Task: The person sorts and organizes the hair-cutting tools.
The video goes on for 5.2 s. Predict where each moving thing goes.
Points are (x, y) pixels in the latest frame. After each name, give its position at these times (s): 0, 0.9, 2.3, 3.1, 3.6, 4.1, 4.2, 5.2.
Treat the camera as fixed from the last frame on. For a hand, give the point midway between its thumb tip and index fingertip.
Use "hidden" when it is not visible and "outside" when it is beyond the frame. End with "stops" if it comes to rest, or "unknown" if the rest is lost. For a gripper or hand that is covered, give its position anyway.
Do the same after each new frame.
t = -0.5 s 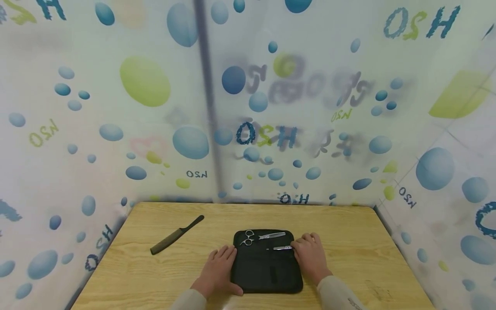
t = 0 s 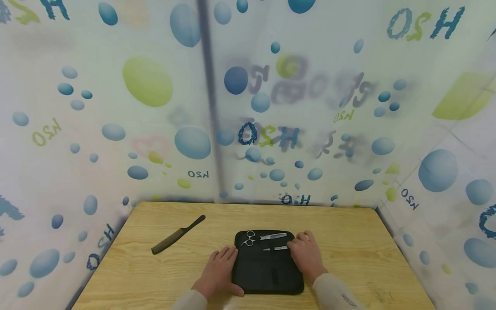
silver hair-cutting scissors: (282, 248) (276, 249) (275, 249) (271, 249) (266, 249) stops
right hand: (288, 248) (279, 248) (284, 249) (277, 247) (272, 248) (272, 250) (272, 249) (281, 246)

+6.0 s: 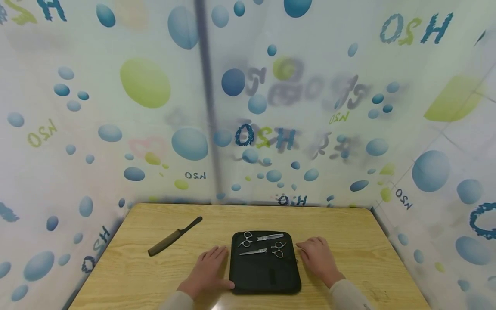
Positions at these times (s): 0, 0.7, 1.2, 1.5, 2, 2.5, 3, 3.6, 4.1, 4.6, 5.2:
black comb: (175, 236) (175, 236) (176, 235) (176, 236) (176, 237) (180, 244) (180, 246) (181, 246) (182, 248) (185, 247) (204, 243)
left hand: (227, 267) (191, 242) (183, 239) (182, 238) (183, 239) (182, 241) (181, 243) (183, 244) (186, 244) (190, 245) (209, 242)
right hand: (294, 248) (299, 250) (302, 253) (302, 254) (303, 256) (302, 256) (301, 256) (301, 256) stops

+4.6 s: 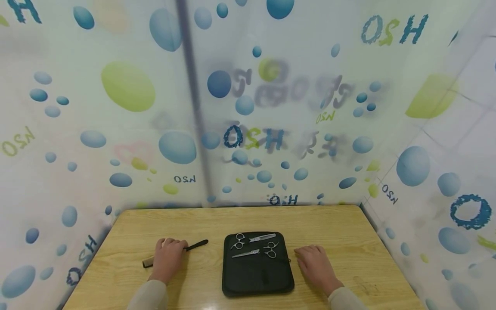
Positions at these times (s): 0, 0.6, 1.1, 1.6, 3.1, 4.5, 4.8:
black comb: (176, 252) (195, 247) (211, 261) (221, 269) (230, 275) (236, 277) (236, 277)
left hand: (181, 250) (201, 246) (217, 261) (226, 270) (236, 275) (245, 277) (246, 278)
right hand: (292, 256) (289, 255) (287, 256) (281, 263) (279, 271) stops

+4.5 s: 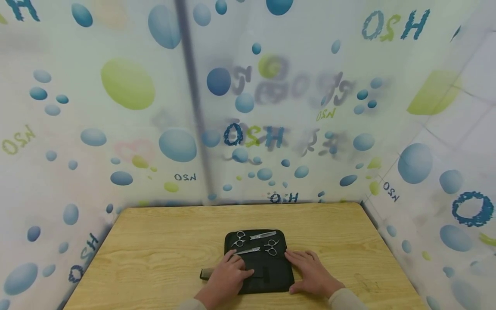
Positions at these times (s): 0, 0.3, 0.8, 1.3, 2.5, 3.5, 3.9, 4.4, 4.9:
black comb: (236, 275) (237, 275) (241, 278) (243, 277) (247, 276) (249, 275) (251, 275) stops
left hand: (246, 274) (247, 276) (233, 275) (235, 276) (233, 275) (229, 275) (234, 276) (236, 275) (229, 275)

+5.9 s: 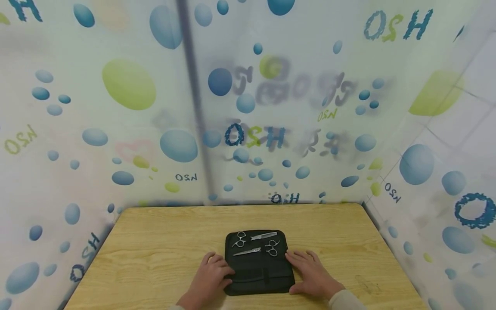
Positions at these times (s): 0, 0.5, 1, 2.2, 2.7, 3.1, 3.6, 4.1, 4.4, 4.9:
left hand: (228, 278) (226, 276) (225, 273) (215, 253) (217, 247) (221, 245) stops

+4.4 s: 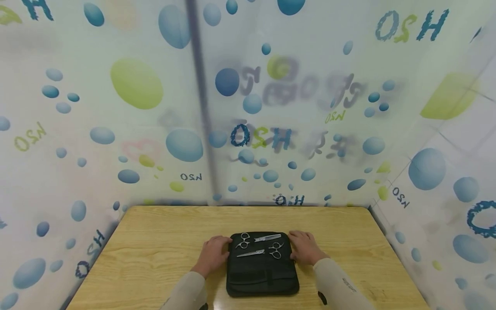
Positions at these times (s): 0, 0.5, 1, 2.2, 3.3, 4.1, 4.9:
left hand: (226, 248) (226, 248) (226, 248) (225, 245) (224, 248) (222, 247) (221, 260)
right hand: (285, 245) (284, 245) (285, 245) (285, 242) (286, 241) (287, 244) (287, 258)

